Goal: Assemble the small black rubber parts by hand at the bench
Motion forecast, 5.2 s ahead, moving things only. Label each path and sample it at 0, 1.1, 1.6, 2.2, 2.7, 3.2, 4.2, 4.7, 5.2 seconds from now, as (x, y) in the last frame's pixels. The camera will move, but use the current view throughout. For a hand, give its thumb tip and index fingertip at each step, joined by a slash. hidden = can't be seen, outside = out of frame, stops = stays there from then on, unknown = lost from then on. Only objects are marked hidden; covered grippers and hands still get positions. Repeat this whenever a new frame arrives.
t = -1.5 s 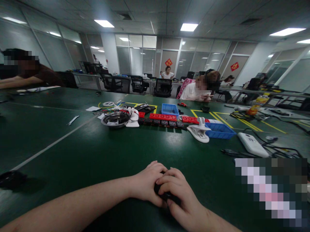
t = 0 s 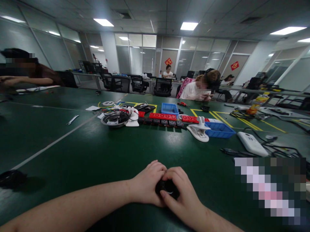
black threaded round fitting: (161, 189) (161, 187) (159, 189) (161, 181) (161, 170) (162, 174) hidden hidden hidden
small black ring cap: (169, 188) (169, 187) (171, 192) (175, 178) (179, 167) (177, 168) (174, 170) stops
left hand: (165, 205)/(167, 183) (167, 203)/(165, 181) (162, 203)/(168, 187) (166, 193)/(168, 178) (165, 179)/(163, 168) (167, 194)/(166, 157) (166, 201)/(166, 163) unknown
right hand: (165, 190)/(164, 185) (163, 191)/(164, 183) (171, 197)/(161, 193) (174, 180)/(170, 166) (177, 169)/(178, 165) (166, 178)/(162, 162) unknown

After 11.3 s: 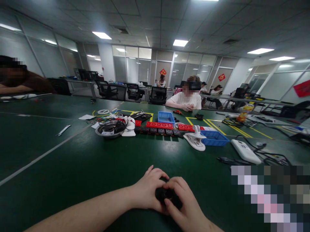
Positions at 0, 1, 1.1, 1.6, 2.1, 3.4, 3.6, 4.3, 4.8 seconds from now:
black round fitting with cap: (167, 195) (171, 199) (171, 199) (166, 202) (171, 202) (170, 207) (171, 206) (163, 208) (173, 209)
left hand: (165, 213)/(171, 195) (169, 219)/(166, 193) (169, 216)/(166, 195) (163, 220)/(167, 207) (172, 231)/(168, 193) (171, 231)/(176, 192) (170, 231)/(173, 194) (164, 223)/(165, 207) (172, 228)/(166, 198)
right hand: (168, 199)/(163, 192) (162, 204)/(167, 193) (165, 201)/(167, 195) (177, 213)/(166, 216) (165, 207)/(167, 195) (173, 210)/(168, 199) (168, 203)/(168, 196) (174, 210)/(169, 225) (168, 208)/(167, 202)

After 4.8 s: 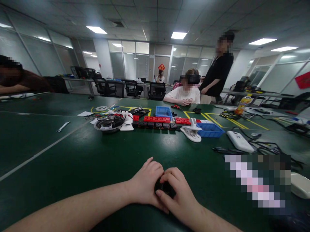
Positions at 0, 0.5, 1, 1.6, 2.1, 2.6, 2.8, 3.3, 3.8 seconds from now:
black round fitting with cap: (165, 188) (157, 186) (164, 188) (159, 191) (161, 194) (163, 191) (158, 189) (163, 193) (160, 189)
left hand: (166, 206)/(161, 182) (161, 202)/(163, 190) (166, 212)/(166, 183) (160, 206)/(165, 189) (163, 209)/(173, 182) (163, 201)/(164, 185) (162, 205)/(166, 189) (162, 208)/(173, 177) (163, 202)/(165, 188)
right hand: (161, 189)/(161, 184) (168, 196)/(161, 204) (164, 190)/(162, 185) (166, 194)/(158, 195) (164, 200)/(155, 192) (162, 189)/(159, 188) (166, 196)/(158, 200) (166, 199)/(156, 189) (166, 191)/(159, 192)

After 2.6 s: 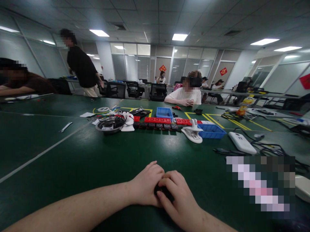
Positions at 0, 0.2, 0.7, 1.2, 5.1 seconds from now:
left hand: (163, 203)/(165, 187) (162, 207)/(166, 191) (162, 210)/(173, 179) (163, 204)/(165, 189) (161, 225)/(174, 175)
right hand: (162, 191)/(159, 189) (166, 198)/(158, 201) (166, 200)/(156, 190) (166, 193)/(159, 193) unknown

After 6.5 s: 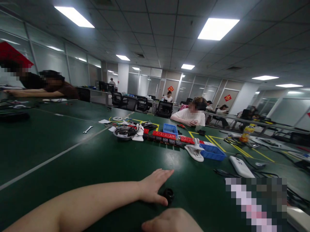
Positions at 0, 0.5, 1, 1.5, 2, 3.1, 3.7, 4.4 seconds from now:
black round fitting with cap: (168, 195) (168, 195) (168, 197) (163, 198) (169, 198) (164, 200) (158, 203) (158, 204)
left hand: (170, 212)/(173, 172) (167, 214)/(166, 174) (170, 209)/(163, 196) (165, 210)/(164, 201) (169, 217)/(168, 191) (165, 212)/(171, 198) (157, 213)/(165, 199) (155, 209)/(165, 197)
right hand: outside (179, 180)/(180, 172) (167, 194)/(168, 191) (173, 200)/(162, 196) (165, 201)/(167, 188) (230, 176)/(219, 167) (243, 190)/(228, 180) (258, 210)/(257, 199)

